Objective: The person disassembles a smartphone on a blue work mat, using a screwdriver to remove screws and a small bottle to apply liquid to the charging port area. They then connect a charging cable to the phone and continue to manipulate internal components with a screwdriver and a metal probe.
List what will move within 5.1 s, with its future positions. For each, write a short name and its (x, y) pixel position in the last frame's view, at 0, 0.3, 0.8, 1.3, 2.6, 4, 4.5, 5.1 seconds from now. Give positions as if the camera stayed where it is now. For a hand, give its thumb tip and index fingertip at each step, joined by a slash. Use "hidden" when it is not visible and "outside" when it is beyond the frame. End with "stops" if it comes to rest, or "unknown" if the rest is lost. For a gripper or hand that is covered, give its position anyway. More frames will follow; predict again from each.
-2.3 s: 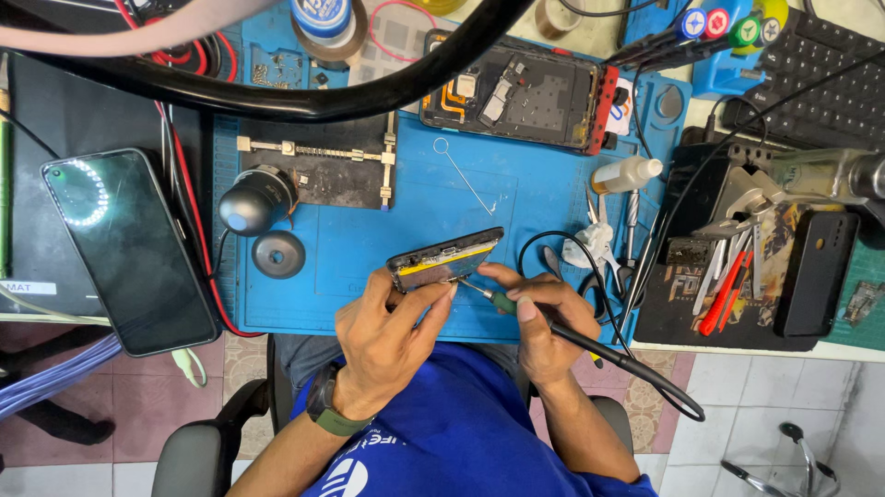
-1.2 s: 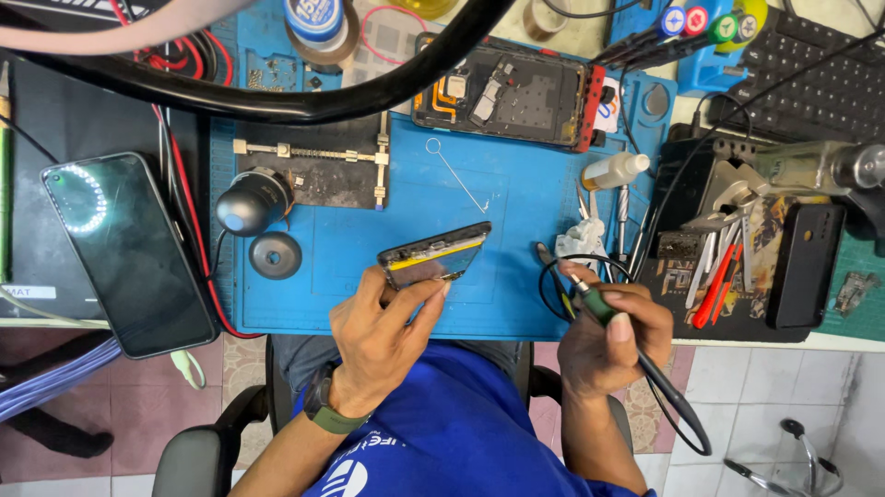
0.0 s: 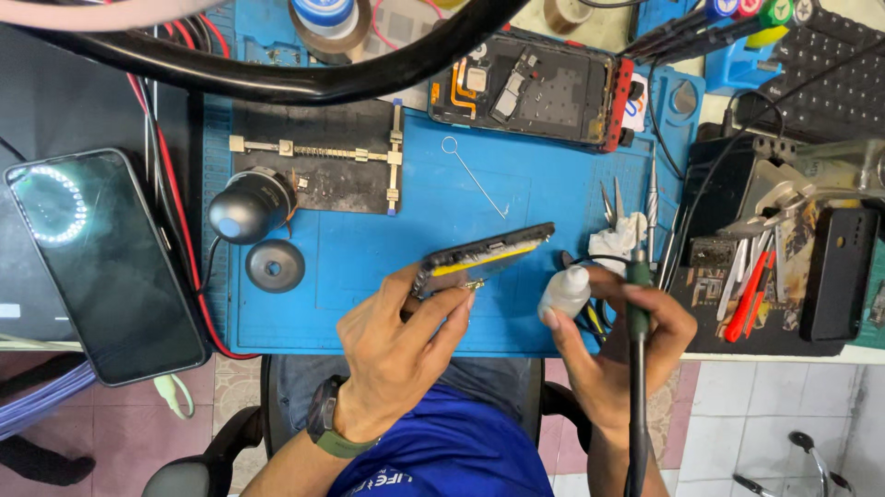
opened phone with yellow strip: (481, 260) (482, 270) (504, 225) (526, 181) (430, 274) (410, 267) stops
soldering iron with green grip: (637, 335) (671, 301) (539, 253) (561, 235) (527, 354) (508, 361) (506, 359) (521, 350)
small needle-tip bottle of amber liquid: (564, 294) (621, 252) (485, 201) (524, 183) (487, 307) (473, 324) (473, 322) (484, 322)
left hand: (469, 301)/(460, 288) (471, 306)/(464, 290) (582, 207)/(591, 191) (610, 174)/(617, 157) (414, 308)/(406, 297) (404, 289)/(388, 286) stops
right hand: (549, 315)/(632, 295) (628, 284)/(669, 251) (503, 222)/(529, 196) (538, 204)/(565, 186) (477, 322)/(537, 313) (456, 325)/(506, 328) (457, 322)/(505, 326) (466, 322)/(520, 317)

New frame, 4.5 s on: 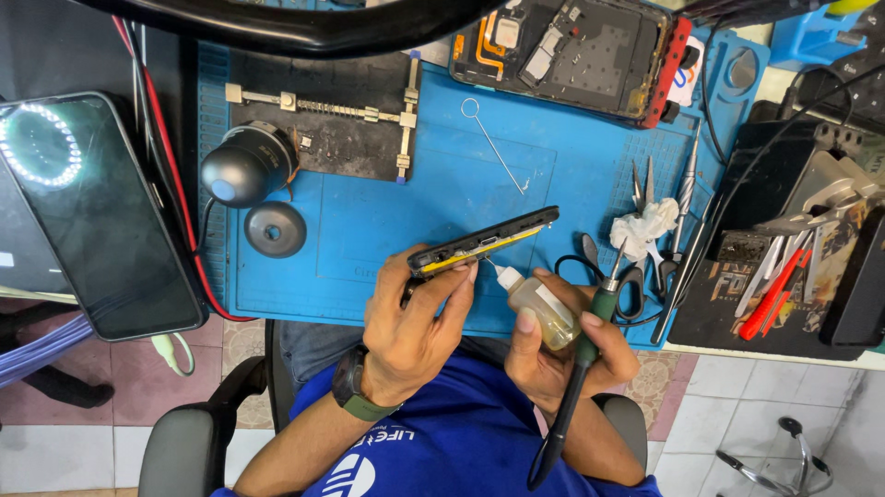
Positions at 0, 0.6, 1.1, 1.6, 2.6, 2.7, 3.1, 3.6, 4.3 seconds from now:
opened phone with yellow strip: (481, 243) (479, 244) (429, 239) (451, 238) (490, 264) (490, 265) (490, 264) (485, 262) (477, 258)
soldering iron with green grip: (585, 355) (604, 346) (668, 262) (731, 236) (590, 358) (594, 355) (590, 348) (584, 342) (575, 344)
small needle-tip bottle of amber liquid: (542, 309) (554, 310) (616, 215) (619, 140) stops
left hand: (471, 270)/(458, 266) (469, 268)/(456, 264) (442, 280)/(429, 274) (448, 283)/(435, 279) (452, 278)/(438, 268) (453, 273)/(437, 264) (452, 274)/(439, 258) (449, 274)/(439, 258) (454, 275)/(437, 272)
right hand: (526, 308)/(588, 318) (537, 310)/(608, 310) (597, 233)/(666, 220) (664, 201)/(758, 184) (534, 301)/(544, 296) (538, 301)/(548, 294) (536, 298)/(547, 292) (527, 290)/(540, 287) (522, 288)/(535, 287)

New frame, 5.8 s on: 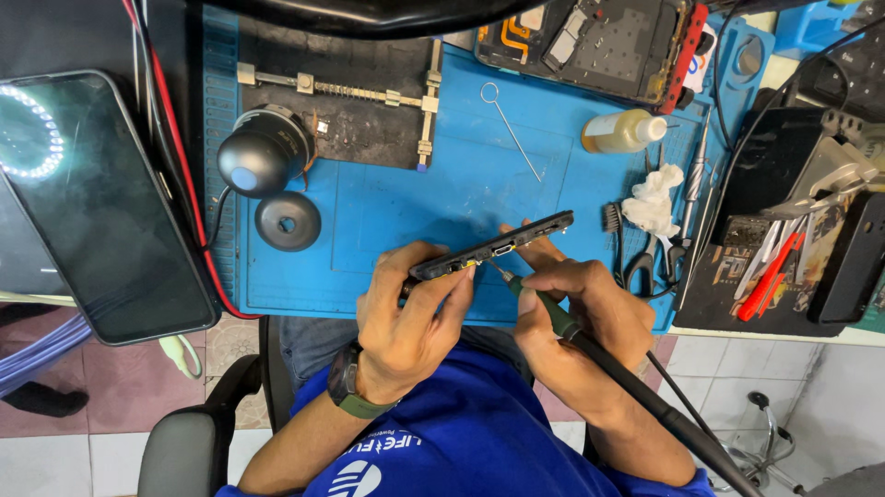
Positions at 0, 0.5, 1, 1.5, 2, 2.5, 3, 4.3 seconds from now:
opened phone with yellow strip: (491, 247) (490, 246) (488, 235) (477, 228) (475, 227) (483, 234) (494, 240) (491, 239)
soldering iron with green grip: (581, 340) (576, 343) (564, 351) (563, 343) (564, 341) (569, 347) (598, 322) (574, 345)
right hand: (528, 294)/(539, 280) (526, 299)/(537, 287) (519, 307)/(533, 291) (518, 304)/(529, 286) (518, 303)/(530, 285) (528, 308)/(540, 290) (560, 283)/(553, 275) (537, 293)/(542, 288)

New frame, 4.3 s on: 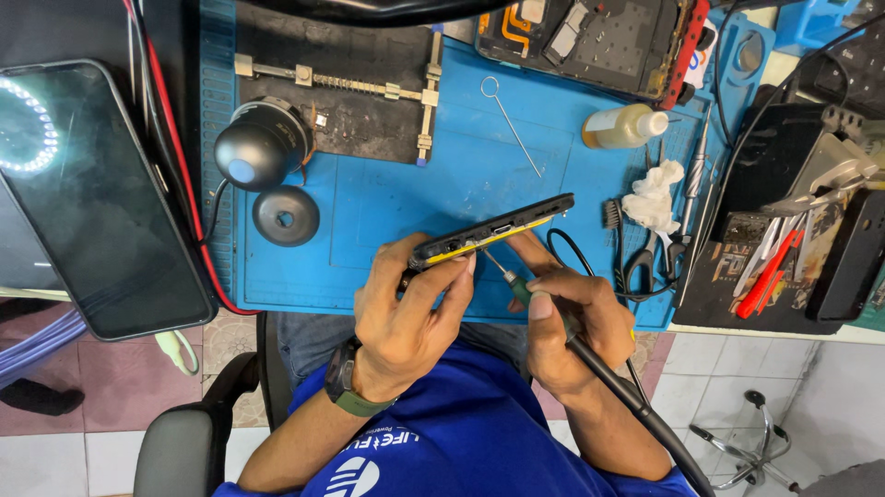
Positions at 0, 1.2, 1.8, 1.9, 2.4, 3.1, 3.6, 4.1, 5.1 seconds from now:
soldering iron with green grip: (574, 341) (584, 339) (577, 339) (578, 338) (579, 339) (580, 340) (578, 342) (578, 341) (590, 331)
right hand: (537, 289)/(542, 283) (543, 286)/(546, 280) (537, 288)/(541, 281) (537, 287)/(541, 282) (538, 286)/(542, 280) (541, 291)/(543, 283) (538, 288)/(541, 282) (539, 287)/(541, 283) (557, 279)/(552, 277)

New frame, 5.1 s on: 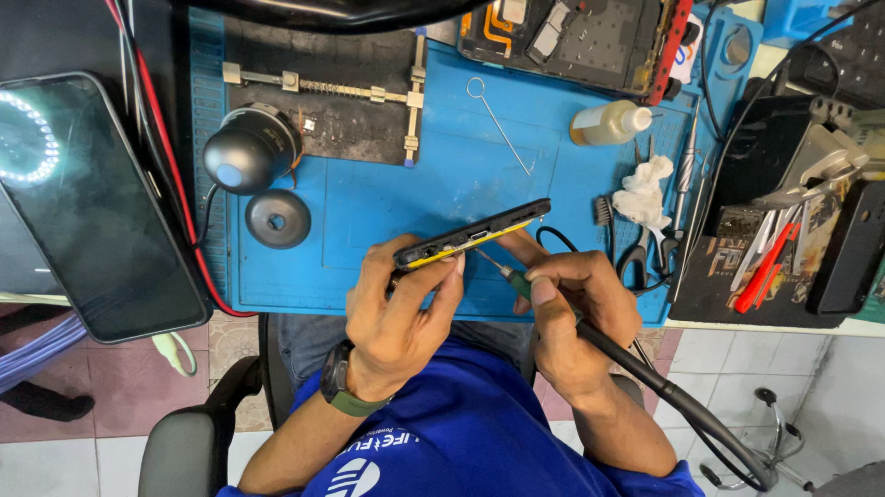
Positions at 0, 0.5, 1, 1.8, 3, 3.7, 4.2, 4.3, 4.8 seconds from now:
opened phone with yellow strip: (472, 236) (470, 235) (471, 236) (467, 238) (471, 237) (449, 237) (419, 222) (433, 222) (434, 224)
soldering iron with green grip: (581, 329) (577, 327) (577, 327) (574, 324) (576, 326) (599, 349) outside outside (868, 234)
right hand: (546, 278)/(542, 277) (543, 276)/(541, 275) (541, 275)/(539, 273) (539, 278)/(538, 278) (540, 279)/(536, 278) (570, 304)/(567, 300) outside outside (779, 266)/(788, 262)

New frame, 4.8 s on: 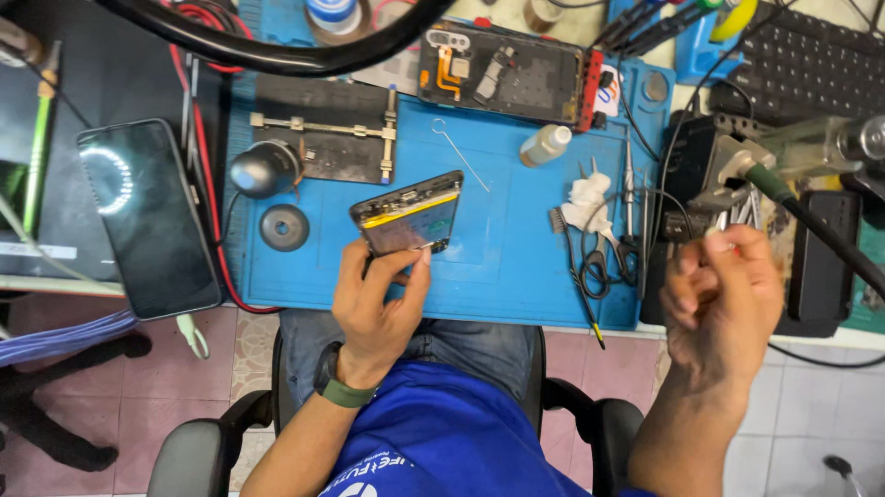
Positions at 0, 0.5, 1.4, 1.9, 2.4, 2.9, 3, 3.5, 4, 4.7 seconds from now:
opened phone with yellow strip: (409, 218) (394, 221) (418, 220) (427, 226) (427, 233) (420, 225) (427, 230) (427, 231) (428, 234) (427, 219)
silver craft knife: (711, 251) (711, 251) (711, 251) (629, 307) (528, 377) (493, 335) (491, 328) (497, 330) (498, 332) (483, 332)
right hand: (717, 245)/(727, 241) (619, 345)/(617, 346) (723, 227)/(731, 232) (760, 282)/(766, 283) (509, 349)/(518, 341) (459, 289)/(462, 275) (457, 287)/(458, 272) (455, 288)/(452, 273) stops

